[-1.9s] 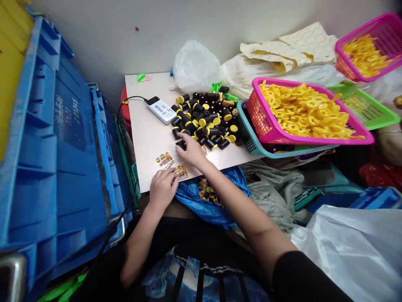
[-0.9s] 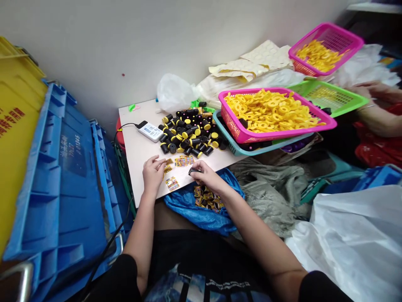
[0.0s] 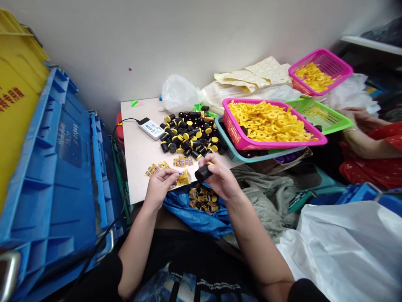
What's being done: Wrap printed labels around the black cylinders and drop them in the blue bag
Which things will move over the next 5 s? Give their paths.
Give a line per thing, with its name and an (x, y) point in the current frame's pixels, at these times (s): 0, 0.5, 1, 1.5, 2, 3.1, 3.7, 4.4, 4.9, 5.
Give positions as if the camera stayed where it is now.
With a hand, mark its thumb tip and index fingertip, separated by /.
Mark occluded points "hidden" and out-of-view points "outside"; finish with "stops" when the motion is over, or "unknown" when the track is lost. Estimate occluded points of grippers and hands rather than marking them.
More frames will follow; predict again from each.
black cylinder with yellow cap: (203, 172) (198, 171) (187, 184) (207, 207) hidden hidden hidden hidden hidden hidden
black cylinder with yellow cap: hidden hidden hidden hidden (184, 150) (180, 164) (183, 184) hidden hidden hidden
yellow printed label: (182, 179) (186, 177) (183, 184) (204, 205) hidden hidden hidden hidden hidden hidden
yellow printed label: (169, 183) (169, 183) (169, 183) (169, 183) (168, 183) (165, 176) (180, 185) hidden hidden hidden
yellow printed label: hidden hidden (164, 167) (164, 167) (164, 167) (164, 167) (164, 167) (164, 167) (159, 166) (156, 164)
left hand: (180, 173)/(178, 174) (183, 173)/(180, 174) (194, 187)/(189, 180) (215, 212)/(216, 202) (167, 190)/(171, 184) (163, 174)/(163, 175) (189, 188)/(184, 176) (194, 190)/(193, 178) (163, 169)/(160, 163) (159, 166)/(153, 160)
right hand: (207, 166)/(205, 161) (198, 174)/(198, 163) (192, 178)/(183, 175) (215, 209)/(204, 195) (181, 151)/(181, 147) (181, 172)/(177, 160) (192, 187)/(183, 168) (211, 164)/(206, 162) (160, 146)/(156, 147) (160, 147)/(156, 146)

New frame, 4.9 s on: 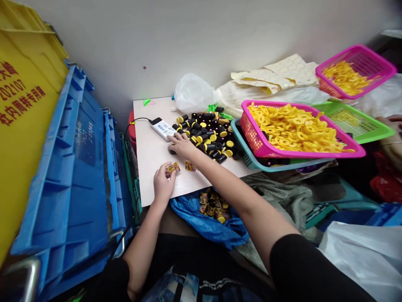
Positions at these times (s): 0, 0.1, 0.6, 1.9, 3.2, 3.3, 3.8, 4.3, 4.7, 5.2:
black cylinder with yellow cap: (172, 150) (172, 149) (206, 173) (214, 188) (228, 188) (234, 183) (226, 184) (225, 187) (218, 198) (219, 203)
yellow printed label: (173, 169) (170, 166) (188, 178) (200, 178) (197, 182) (200, 185) (204, 187) (211, 186) (207, 195) (207, 199)
left hand: (177, 171)/(174, 166) (174, 170)/(167, 162) (188, 178)/(187, 172) (195, 178)/(192, 176) (195, 180)/(191, 177) (198, 183)/(195, 180) (206, 190)/(203, 181) (209, 192)/(208, 181) (217, 198)/(213, 184) (218, 211)/(215, 192)
right hand: (174, 147)/(169, 148) (174, 148)/(169, 146) (207, 179)/(202, 165) (197, 185)/(196, 189) (227, 171)/(219, 178) (234, 168)/(224, 170) (214, 180)/(209, 172) (216, 174)/(216, 180) (254, 195)/(211, 166) (224, 195)/(206, 186)

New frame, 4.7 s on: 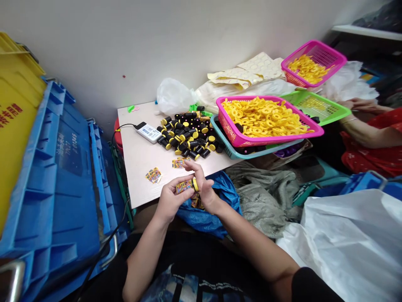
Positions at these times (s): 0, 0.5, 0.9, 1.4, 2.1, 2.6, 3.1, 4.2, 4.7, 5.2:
black cylinder with yellow cap: (187, 185) (189, 190) (194, 195) hidden hidden hidden hidden hidden hidden hidden
black cylinder with yellow cap: hidden hidden hidden hidden (187, 146) (184, 183) (189, 168) (186, 176) (205, 170) (198, 174)
yellow printed label: (183, 186) (184, 190) (190, 195) hidden hidden hidden hidden hidden hidden hidden
yellow printed label: hidden hidden hidden hidden hidden (168, 182) (162, 165) (172, 172) (181, 181) (187, 184)
left hand: (193, 188)/(191, 177) (192, 199)/(192, 183) (199, 201)/(196, 189) (198, 190)/(199, 183) (173, 192)/(177, 182) (173, 188)/(176, 186) (159, 166)/(156, 170) (172, 172)/(166, 164) (177, 176)/(177, 175) (182, 177)/(185, 178)
right hand: (217, 178)/(185, 161) (197, 184)/(184, 179) (204, 194)/(191, 185) (205, 161)/(204, 161) (183, 148)/(185, 139) (187, 186)/(180, 185) (188, 169)/(184, 167) (174, 175)/(177, 178) (202, 167)/(204, 161) (204, 164)/(202, 168)

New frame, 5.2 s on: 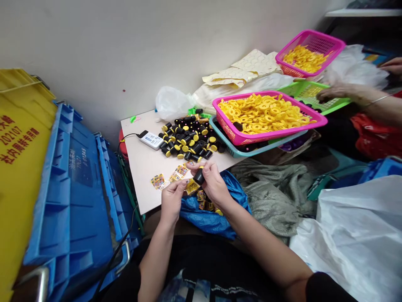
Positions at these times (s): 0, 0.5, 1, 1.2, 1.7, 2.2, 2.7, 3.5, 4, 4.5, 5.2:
black cylinder with yellow cap: (200, 175) (194, 183) (201, 190) hidden hidden hidden hidden hidden hidden hidden hidden
black cylinder with yellow cap: hidden hidden hidden hidden hidden (178, 153) (197, 178) (203, 181) (195, 180) (194, 186) hidden
yellow printed label: hidden (174, 178) (174, 178) (174, 178) (174, 185) (164, 171) (175, 171) (184, 184) (187, 185) (188, 187) hidden
left hand: (185, 180)/(188, 180) (194, 186)/(191, 178) (206, 192)/(204, 183) (200, 191)/(194, 177) (182, 194)/(183, 187) (165, 171)/(161, 175) (174, 175)/(169, 167) (185, 183)/(181, 184) (185, 182)/(187, 178) (197, 189)/(195, 179) (181, 181)/(179, 170)
right hand: (205, 166)/(203, 169) (205, 172)/(194, 170) (206, 183)/(194, 179) (212, 187)/(209, 176) (174, 156)/(173, 146) (175, 156)/(177, 150) (191, 164)/(192, 173) (197, 165)/(192, 172) (195, 170)/(190, 165) (199, 177)/(185, 175) (182, 159)/(177, 159)

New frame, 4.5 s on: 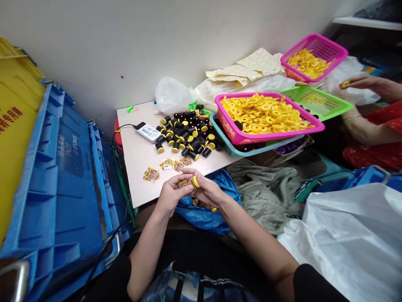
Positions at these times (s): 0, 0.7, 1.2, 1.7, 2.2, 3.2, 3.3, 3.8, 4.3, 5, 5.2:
black cylinder with yellow cap: hidden hidden hidden (193, 170) (198, 173) (184, 176) (184, 178) (187, 187) hidden hidden hidden
black cylinder with yellow cap: (160, 148) (160, 148) (160, 148) (160, 148) (160, 148) (160, 148) (160, 148) (160, 148) (160, 148) (187, 169) (190, 174)
yellow printed label: hidden hidden (170, 181) (162, 162) (179, 175) (176, 177) (176, 179) (182, 188) hidden hidden hidden
yellow printed label: hidden hidden hidden hidden hidden hidden hidden (164, 184) (169, 186) (162, 168) (161, 166)
left hand: (193, 185)/(191, 175) (176, 176)/(175, 165) (172, 189)/(176, 189) (160, 162)/(153, 160) (185, 180)/(176, 162) (183, 177)/(181, 170) (187, 180)/(183, 173) (198, 192)/(195, 183) (168, 193)/(173, 188) (168, 175)/(170, 177) (164, 170)/(167, 167)
right hand: (196, 174)/(181, 171) (179, 154)/(174, 154) (171, 154)/(167, 147) (192, 167)/(191, 167) (183, 175)/(187, 178) (189, 178)/(184, 165) (192, 171)/(182, 166) (193, 183)/(184, 176) (176, 157)/(167, 156) (183, 172)/(183, 165) (186, 174)/(187, 172)

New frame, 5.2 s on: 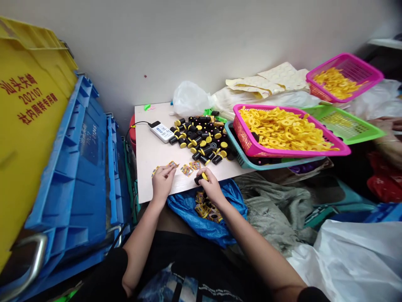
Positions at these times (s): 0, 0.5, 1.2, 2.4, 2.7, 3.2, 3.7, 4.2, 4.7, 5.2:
black cylinder with yellow cap: (201, 178) (206, 181) (194, 166) (203, 186) (204, 185) (211, 177) (202, 180) (199, 185) (200, 192) hidden
yellow printed label: (172, 166) (196, 176) (172, 168) (191, 184) (193, 180) (192, 184) (192, 183) (191, 185) (195, 191) hidden
left hand: (175, 170)/(178, 167) (193, 179)/(193, 170) (174, 166)/(169, 159) (195, 185)/(187, 168) (196, 185)/(189, 171) (191, 182)/(190, 180) (191, 179)/(192, 175) (202, 189)/(198, 179) (209, 200)/(204, 188) (198, 184)/(200, 183)
right hand: (197, 177)/(197, 176) (194, 181)/(199, 190) (186, 165)/(188, 166) (195, 181)/(202, 187) (194, 186)/(196, 189) (215, 178)/(212, 171) (205, 186)/(201, 171) (206, 181)/(192, 173) (207, 193)/(197, 182) (206, 172)/(204, 170)

